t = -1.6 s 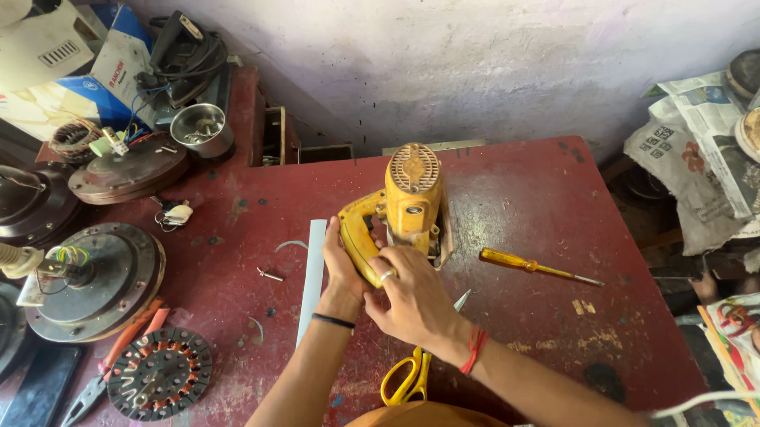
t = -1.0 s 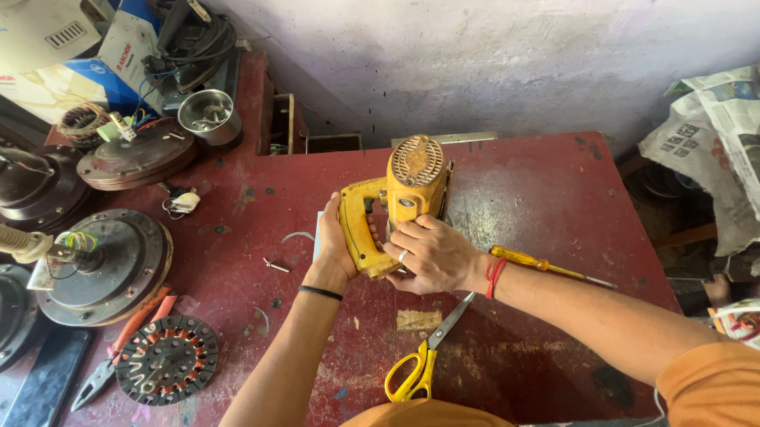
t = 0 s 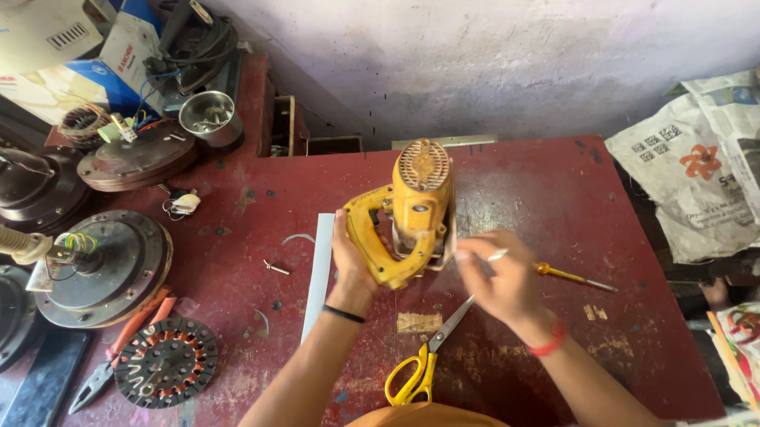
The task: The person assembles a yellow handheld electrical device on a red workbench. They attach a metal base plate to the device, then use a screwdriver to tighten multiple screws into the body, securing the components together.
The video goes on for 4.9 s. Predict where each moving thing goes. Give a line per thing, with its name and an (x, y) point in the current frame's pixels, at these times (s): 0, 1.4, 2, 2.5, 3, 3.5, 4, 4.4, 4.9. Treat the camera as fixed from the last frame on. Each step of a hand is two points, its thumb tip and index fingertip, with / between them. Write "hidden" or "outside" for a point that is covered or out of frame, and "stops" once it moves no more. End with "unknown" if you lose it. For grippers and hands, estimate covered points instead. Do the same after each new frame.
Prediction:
yellow-handled screwdriver: (553, 272) (470, 196) (456, 204) (448, 210) (439, 212) (434, 214) (445, 214) (450, 208) (448, 204)
left hand: (337, 210)/(374, 218) (435, 250)/(442, 242) (433, 244)/(444, 237) (433, 247)/(446, 237) (437, 244)/(446, 239) (440, 245)/(448, 237) (442, 237)/(449, 229) stops
right hand: (458, 251)/(455, 245) (467, 195)/(492, 141) (448, 201)/(468, 153) (446, 210)/(454, 163) (435, 208)/(454, 170) (442, 206)/(443, 182) (433, 203)/(459, 182) (433, 197)/(454, 180) (423, 209)/(449, 184)

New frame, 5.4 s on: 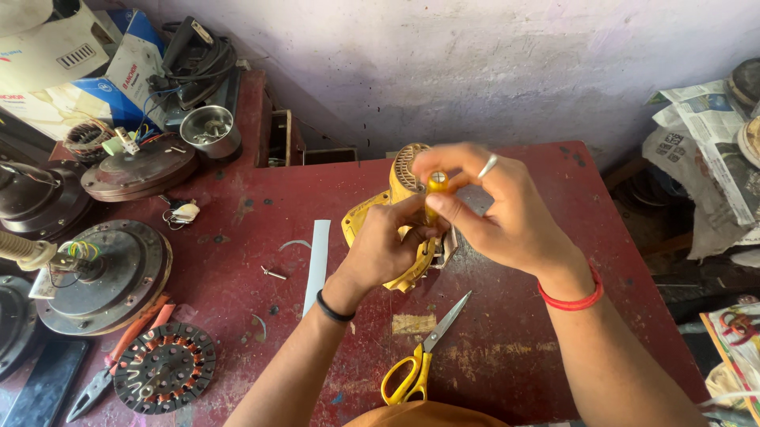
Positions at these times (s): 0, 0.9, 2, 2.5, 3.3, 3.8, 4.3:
yellow handheld power cutter: (404, 213) (406, 212) (416, 246) (412, 249) (412, 269) (402, 264) (411, 263)
yellow-handled screwdriver: (436, 196) (465, 197) (549, 260) (531, 243) (487, 247) (478, 255) (440, 193)
left hand: (430, 230)/(441, 209) (439, 242)/(446, 211) (393, 250)/(400, 240) (407, 266)/(396, 242) (410, 310)/(395, 275) (405, 294)/(390, 265) (400, 280)/(382, 255)
right hand: (429, 201)/(430, 172) (431, 202)/(462, 192) (610, 235)/(608, 255) (603, 230)/(589, 246) (526, 198)/(521, 222) (434, 285)/(426, 246) (434, 272)/(407, 257)

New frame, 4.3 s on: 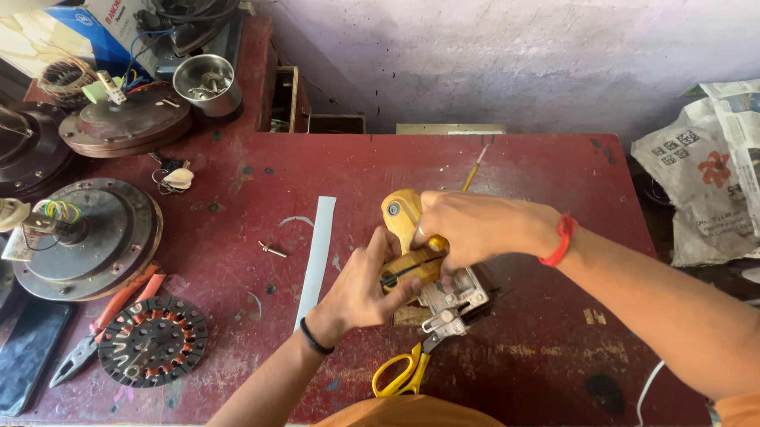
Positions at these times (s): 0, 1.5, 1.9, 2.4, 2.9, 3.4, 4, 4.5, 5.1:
yellow handheld power cutter: (427, 261) (430, 270) (430, 272) (440, 185) (430, 199) (434, 192) (442, 190) (435, 188) (436, 194)
yellow-handled screwdriver: (467, 186) (469, 212) (469, 207) (515, 193) (519, 254) (526, 297) (543, 316) stops
yellow-handled scissors: (420, 351) (420, 351) (420, 351) (420, 351) (420, 351) (420, 351) (430, 348) (449, 300) (466, 269)
left hand: (416, 279)/(397, 250) (434, 305)/(422, 300) (435, 304)/(425, 294) (434, 246)/(423, 233) (425, 264)/(413, 246) (427, 240)/(416, 225) (383, 213)/(403, 215) (385, 204)/(395, 203) (396, 210)/(399, 209)
right hand: (453, 273)/(423, 252) (448, 290)/(415, 278) (460, 291)/(445, 280) (450, 233)/(432, 218) (575, 222)/(576, 265) (482, 279)/(497, 304) (461, 349)/(453, 320) (497, 326)/(485, 317) (473, 311)/(468, 295)

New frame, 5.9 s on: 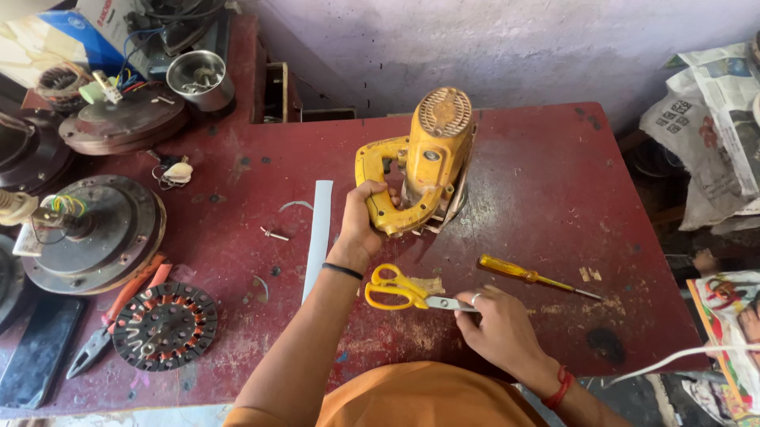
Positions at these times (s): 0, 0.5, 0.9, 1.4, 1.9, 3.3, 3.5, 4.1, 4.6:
yellow-handled screwdriver: (531, 275) (531, 275) (531, 275) (531, 275) (531, 275) (504, 262) (499, 270) (461, 140) (456, 142)
left hand: (383, 183)/(388, 186) (435, 225)/(416, 206) (418, 220)/(417, 205) (427, 219)/(420, 197) (395, 219)/(402, 193) (407, 221)/(406, 196) stops
right hand: (460, 313)/(458, 300) (431, 232)/(421, 220) (413, 227)/(419, 225) (461, 230)/(460, 213) (428, 212)/(415, 188) (507, 275)/(506, 245) (500, 277)/(499, 260) (459, 129)/(487, 79) (454, 130)/(477, 84)

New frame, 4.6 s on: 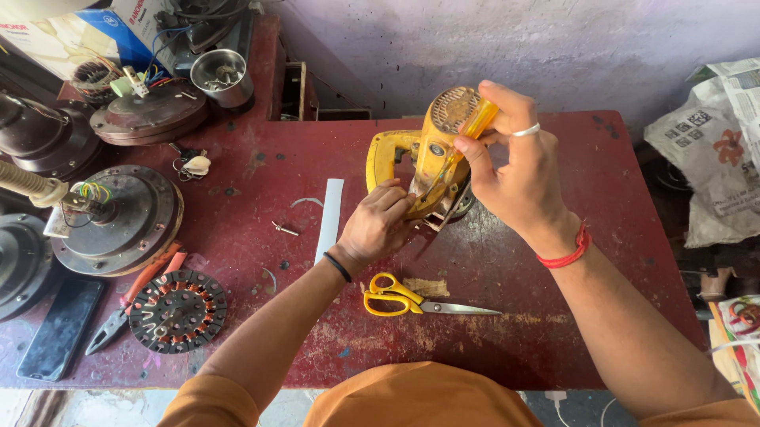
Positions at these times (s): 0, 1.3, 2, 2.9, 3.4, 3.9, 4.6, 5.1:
yellow-handled screwdriver: (460, 146) (429, 139) (425, 130) (434, 126) (437, 125) (429, 123) hidden (459, 138)
right hand: (461, 134)/(484, 89) (418, 131)/(425, 97) (397, 136)/(405, 109) (406, 125)/(411, 97) (414, 125)/(417, 100) (411, 132)/(396, 97) (419, 146)/(395, 122) (423, 122)/(397, 94)

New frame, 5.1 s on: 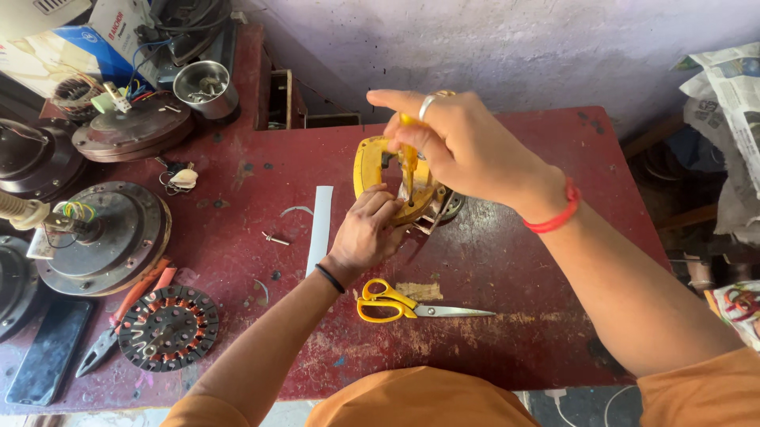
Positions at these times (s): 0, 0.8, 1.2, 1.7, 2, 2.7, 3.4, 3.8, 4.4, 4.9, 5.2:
yellow-handled screwdriver: (408, 158) (401, 155) (407, 155) (406, 153) (413, 161) (406, 159) (411, 170) (411, 177) (409, 173) (406, 177) (417, 176)
left hand: (399, 229)/(401, 203) (404, 228)/(402, 204) (393, 221)/(393, 215) (396, 218)/(394, 211) (397, 218)/(393, 214) (396, 219)/(385, 217) (402, 220)/(387, 221) (407, 225)/(390, 221) stops
right hand: (403, 129)/(375, 102) (393, 136)/(371, 100) (397, 130)/(379, 113) (393, 125)/(381, 101) (390, 134)/(384, 120) (385, 138)/(376, 125) (423, 82)/(427, 136) (390, 118)/(390, 155) (382, 103)/(407, 149) (378, 134)/(425, 151) (415, 85)/(430, 138)

